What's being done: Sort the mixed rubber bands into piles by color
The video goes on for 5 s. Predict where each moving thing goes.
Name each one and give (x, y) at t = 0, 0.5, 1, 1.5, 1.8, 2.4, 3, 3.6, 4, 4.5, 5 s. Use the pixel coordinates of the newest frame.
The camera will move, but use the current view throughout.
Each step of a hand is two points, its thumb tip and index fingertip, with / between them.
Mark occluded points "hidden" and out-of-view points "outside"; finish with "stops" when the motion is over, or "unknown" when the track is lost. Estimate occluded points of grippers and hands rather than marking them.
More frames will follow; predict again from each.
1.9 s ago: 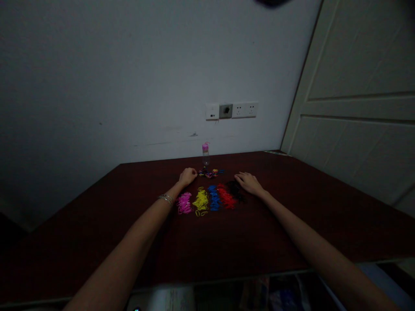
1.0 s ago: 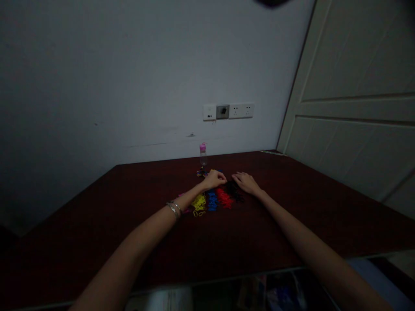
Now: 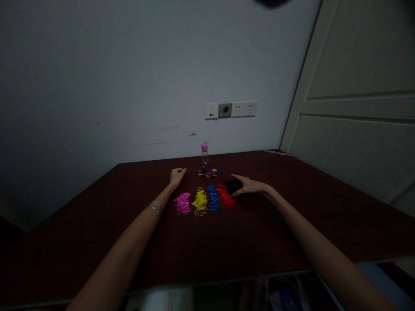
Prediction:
blue rubber band: hidden hidden hidden hidden hidden (224, 171) (224, 171) (222, 171) (223, 172) (213, 184) hidden
right hand: (233, 195)/(230, 175) (231, 197)/(231, 176) (233, 192)/(230, 175) (233, 197)/(230, 177) (234, 192)/(231, 174) (228, 171)/(225, 167) (225, 169)/(225, 171) (223, 170)/(222, 171) (224, 169)/(224, 170) (215, 185)/(214, 187) (228, 176)/(227, 177)

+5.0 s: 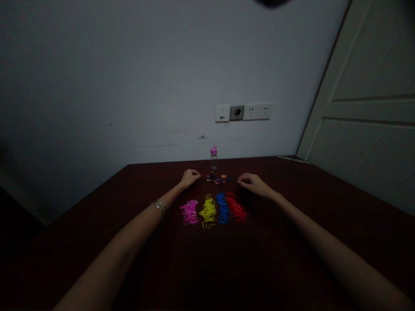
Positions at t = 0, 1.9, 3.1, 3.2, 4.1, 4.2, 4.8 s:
right hand: (239, 182)/(237, 184) (247, 183)/(245, 184) (246, 182)/(243, 182) (244, 181)/(240, 179) (234, 177)/(228, 172) (234, 178)/(228, 172) (236, 177)/(229, 169)

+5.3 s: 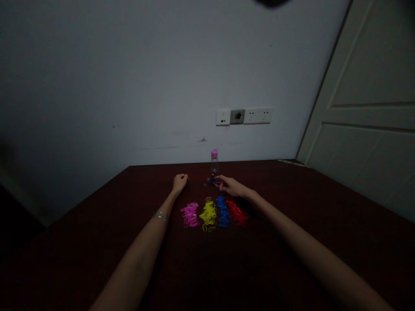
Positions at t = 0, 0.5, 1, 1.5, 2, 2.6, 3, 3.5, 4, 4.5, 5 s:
pink rubber band: (205, 185) (205, 185) (205, 185) (205, 185) (204, 185) (197, 193) (193, 203) hidden hidden hidden hidden
black rubber band: hidden hidden hidden hidden hidden hidden hidden hidden (223, 186) (225, 185) (244, 191)
left hand: (187, 176)/(189, 181) (188, 176)/(189, 179) (196, 180)/(197, 180) (205, 186)/(204, 185) (204, 185)/(204, 187) (196, 193)/(195, 193) (194, 202)/(193, 202) (188, 180)/(188, 179) unknown
right hand: (223, 188)/(214, 180) (231, 185)/(226, 180) (242, 184)/(237, 179) (242, 184)/(238, 181) (242, 185)/(237, 182) (241, 184)/(237, 181) (241, 184)/(237, 182) (233, 184)/(229, 183) (225, 188)/(219, 186) (228, 185)/(222, 183) (246, 191)/(241, 189)

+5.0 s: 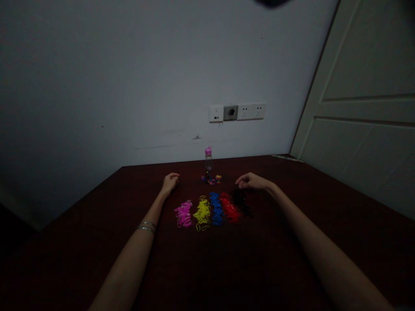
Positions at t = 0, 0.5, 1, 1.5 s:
left hand: (178, 178)/(179, 177) (182, 179)/(183, 177) (197, 182)/(200, 178) (200, 180)/(201, 180)

